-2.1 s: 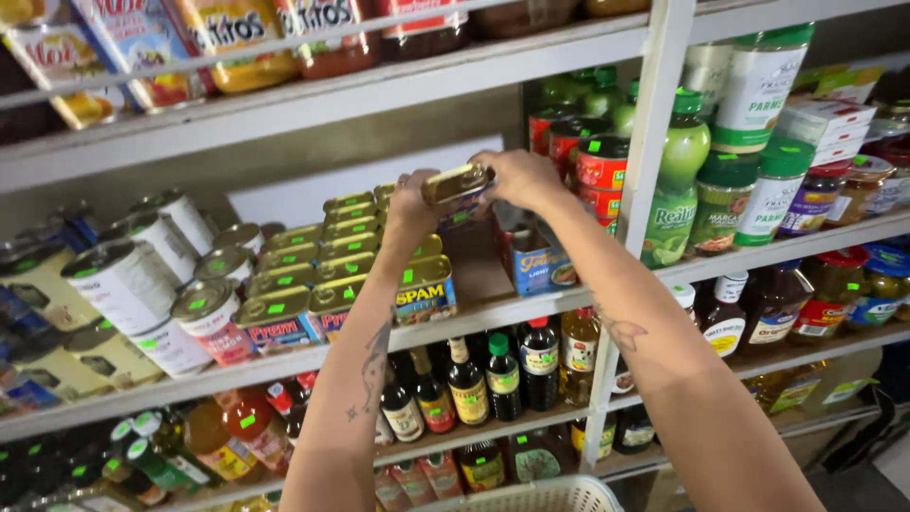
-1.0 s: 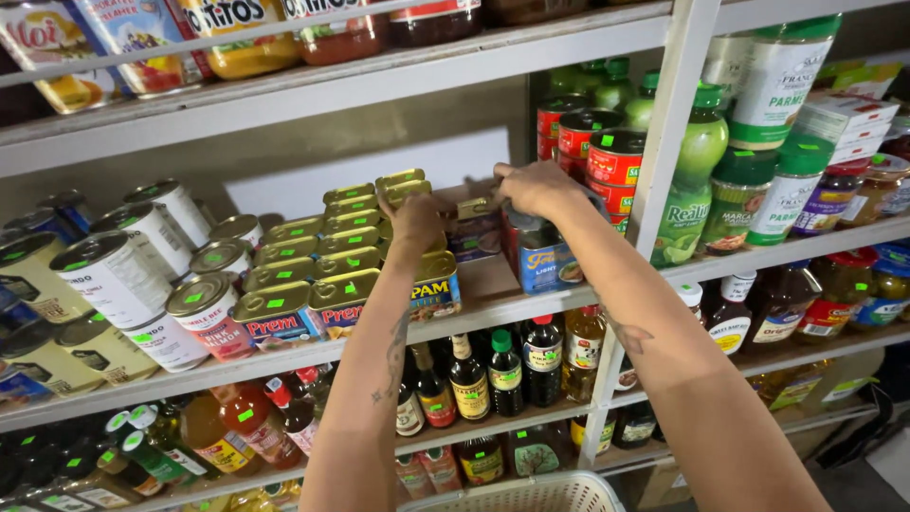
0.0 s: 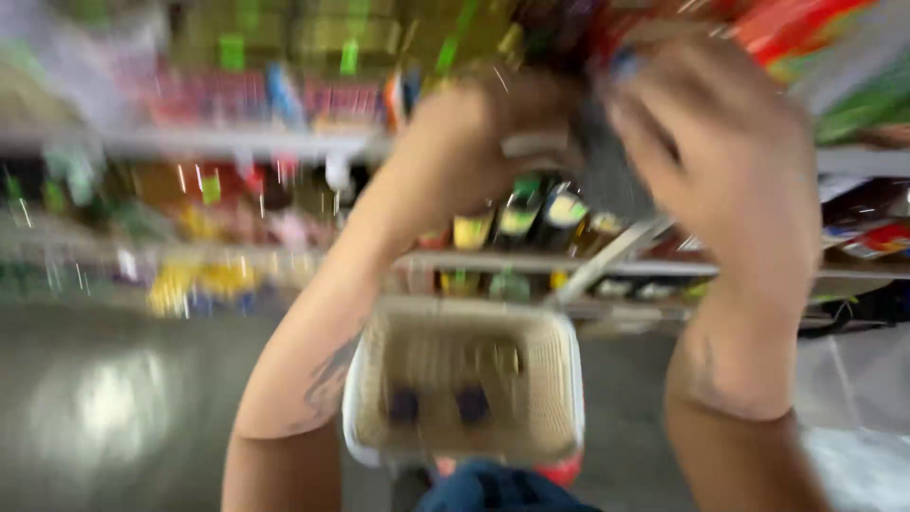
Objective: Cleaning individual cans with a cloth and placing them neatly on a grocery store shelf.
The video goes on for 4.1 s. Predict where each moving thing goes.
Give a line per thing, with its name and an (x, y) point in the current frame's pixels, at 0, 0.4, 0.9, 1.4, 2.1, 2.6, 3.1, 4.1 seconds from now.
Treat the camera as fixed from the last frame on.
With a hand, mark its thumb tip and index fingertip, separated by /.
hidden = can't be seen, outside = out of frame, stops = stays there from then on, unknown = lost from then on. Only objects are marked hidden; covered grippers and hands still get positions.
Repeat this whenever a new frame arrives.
dark blue Founders Classic can: (472, 404) (472, 404) (491, 415) (506, 423) (463, 353) (527, 351) (583, 399) (633, 411)
gray cleaning cloth: (609, 156) (490, 381) (537, 391) (537, 399) (505, 329) (552, 310) (564, 309) (631, 238)
left hand: (559, 160)/(569, 106) (474, 376)/(466, 374) (506, 382)/(507, 382) (506, 401)/(504, 394) (497, 359)/(467, 323) (527, 271)/(497, 253) (545, 268)/(541, 257) (577, 296)/(532, 261)
right hand: (614, 121)/(603, 87) (497, 394)/(499, 358) (520, 403)/(546, 375) (522, 423)/(537, 403) (504, 307)/(514, 305) (557, 355)/(553, 286) (577, 321)/(591, 280) (658, 249)/(638, 198)

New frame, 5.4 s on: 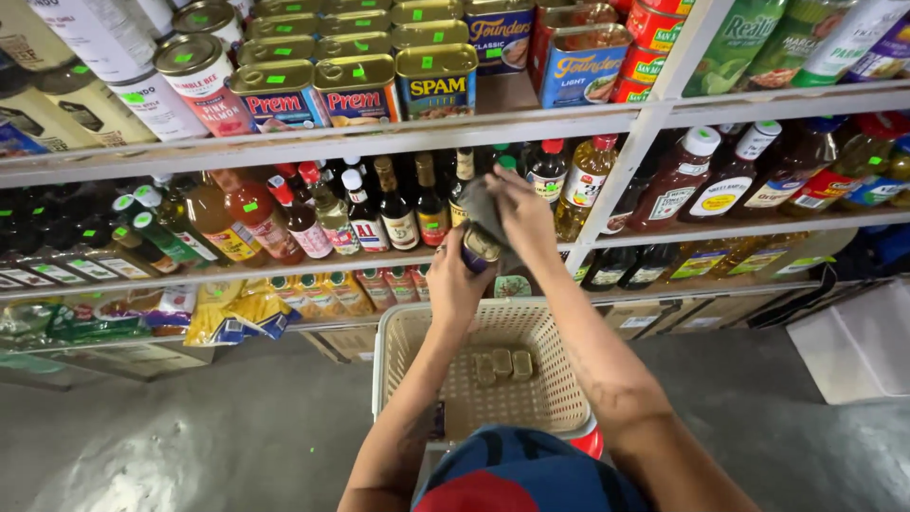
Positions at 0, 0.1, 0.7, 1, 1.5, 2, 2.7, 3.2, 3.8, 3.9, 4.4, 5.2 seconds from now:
dark blue Founders Classic can: (478, 250) (477, 251) (456, 225) (476, 258) (461, 258) (459, 256) (451, 258) (447, 258) (441, 266) (446, 261) (423, 258) (449, 280)
gray cleaning cloth: (483, 210) (479, 215) (496, 244) (494, 211) (482, 257) (499, 211) (482, 210) (477, 255) (465, 265) (471, 260) (456, 259) (458, 230)
left hand: (501, 267)/(467, 233) (505, 270)/(468, 234) (469, 231)/(424, 202) (460, 257)/(459, 217) (429, 242)/(449, 234) (454, 232)/(441, 227) (440, 250)/(444, 240) (400, 236)/(433, 238) (463, 253)/(438, 210) (461, 256)/(434, 212) (378, 244)/(406, 230) (406, 258)/(433, 245)
right hand: (484, 192)/(476, 193) (485, 185)/(479, 181) (475, 242)/(481, 215) (492, 217)/(504, 175) (478, 217)/(486, 222) (479, 231)/(494, 198) (472, 202)/(476, 178) (464, 208)/(468, 201) (462, 237)/(461, 214) (466, 220)/(465, 189) (433, 294)/(456, 230) (439, 239)/(444, 217)

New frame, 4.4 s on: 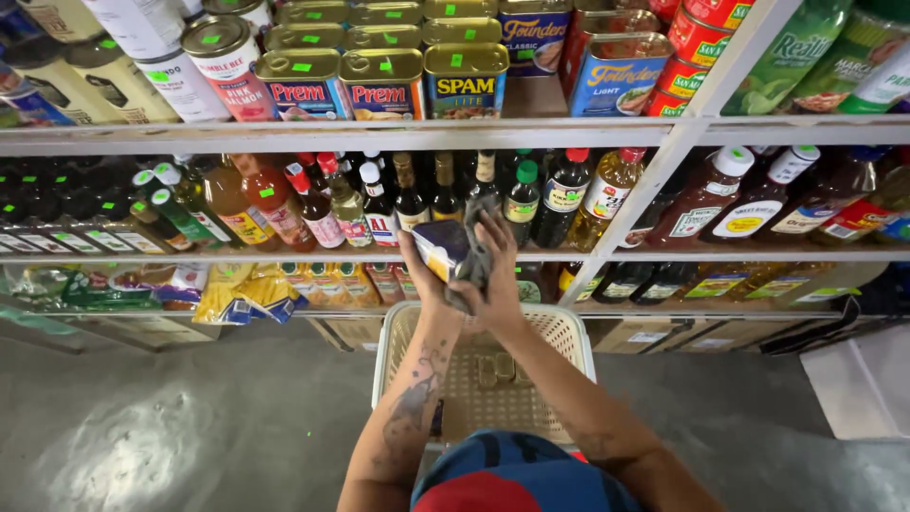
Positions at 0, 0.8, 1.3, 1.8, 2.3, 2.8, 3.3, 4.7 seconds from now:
dark blue Founders Classic can: (442, 250) (467, 274) (465, 259) (478, 260) (472, 256) (468, 257) (463, 258) (441, 244)
gray cleaning cloth: (478, 253) (481, 225) (490, 246) (502, 230) (518, 216) (500, 255) (493, 242) (483, 235)
left hand: (399, 233)/(427, 222) (426, 249)/(453, 238) (451, 248)/(435, 208) (449, 230)/(449, 224) (458, 243)/(457, 232) (426, 227)/(459, 244) (429, 231)/(428, 223) (398, 222)/(424, 214)
right hand: (452, 287)/(479, 224) (462, 232)/(467, 210) (493, 231)/(489, 220) (499, 236)/(510, 223) (495, 223)/(497, 216) (491, 214)/(488, 223) (494, 229)/(479, 214) (457, 246)/(471, 218)

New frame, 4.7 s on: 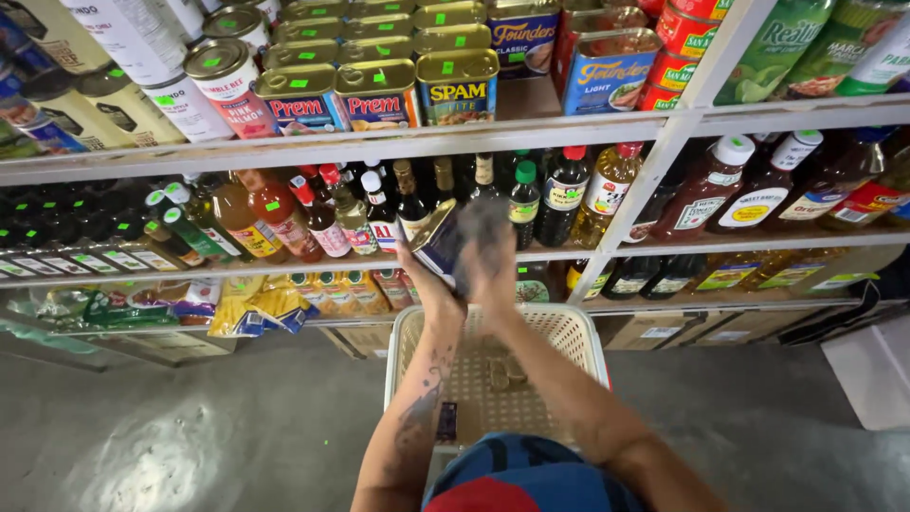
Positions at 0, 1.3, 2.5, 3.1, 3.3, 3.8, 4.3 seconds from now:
dark blue Founders Classic can: (442, 245) (472, 222) (460, 212) outside outside outside outside
gray cleaning cloth: (483, 235) (514, 217) (518, 204) outside outside outside outside
left hand: (398, 225)/(424, 216) (465, 227)/(458, 212) (455, 211)/(443, 208) outside outside outside outside
right hand: (457, 247)/(470, 218) (493, 213)/(487, 209) (512, 203)/(497, 195) outside outside outside outside

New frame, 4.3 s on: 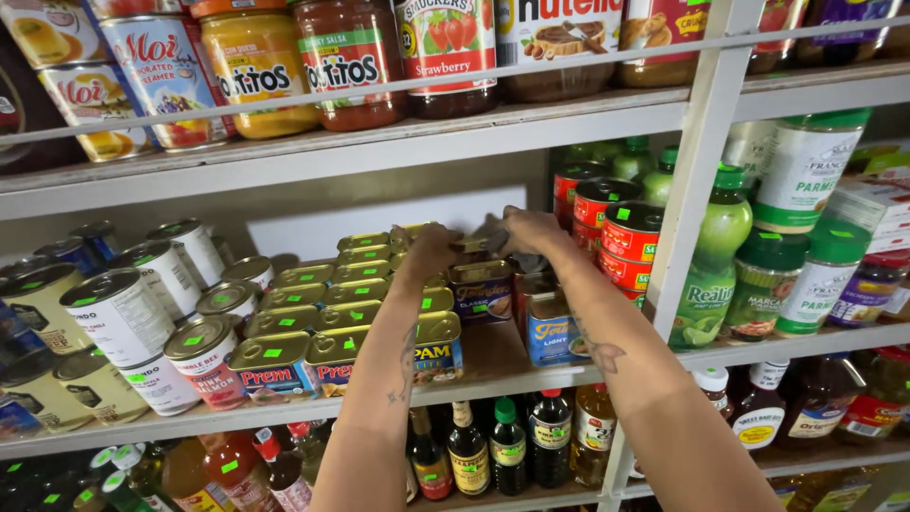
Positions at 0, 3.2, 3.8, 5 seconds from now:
gray cleaning cloth: (500, 239) outside outside outside
left hand: (453, 256)/(461, 247) outside outside outside
right hand: (494, 259)/(504, 226) outside outside outside

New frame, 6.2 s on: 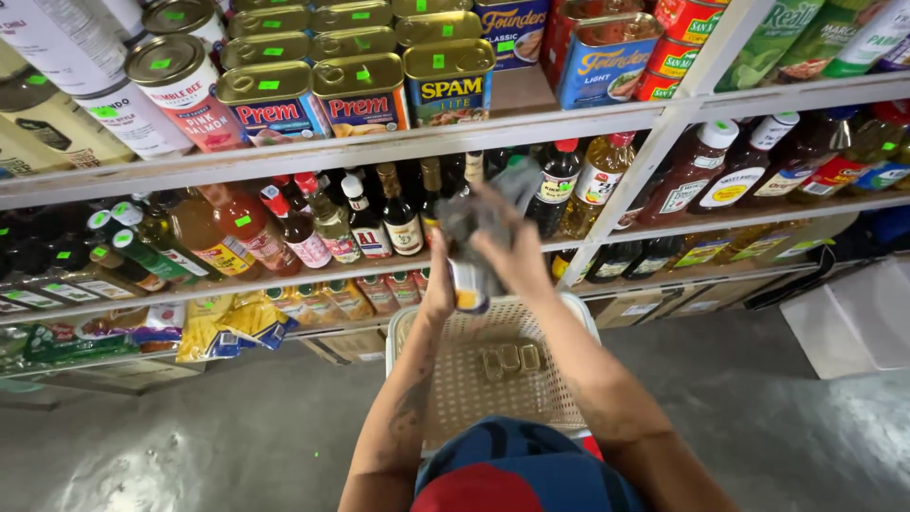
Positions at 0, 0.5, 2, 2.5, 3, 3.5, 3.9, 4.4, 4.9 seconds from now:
dark blue Founders Classic can: (468, 273) (470, 263) (485, 235) (470, 232) (460, 232) (461, 247) (499, 247) (482, 250) (463, 245)
gray cleaning cloth: (486, 213) (480, 204) (507, 180) (512, 175) (513, 185) (495, 223) (541, 223) (500, 215) (503, 215)
left hand: (440, 223)/(454, 205) (442, 222)/(458, 207) (501, 255)/(476, 209) (487, 222)/(461, 208) (444, 208)/(428, 211) (441, 210)/(439, 217) (465, 217)/(460, 210) (462, 219)/(458, 214) (424, 209)/(459, 214)
right hand: (459, 224)/(470, 198) (467, 216)/(462, 189) (493, 192)/(493, 157) (511, 195)/(508, 185) (487, 216)/(497, 199) (491, 232)/(492, 200) (533, 214)/(507, 219) (501, 228)/(503, 190) (491, 252)/(490, 221)

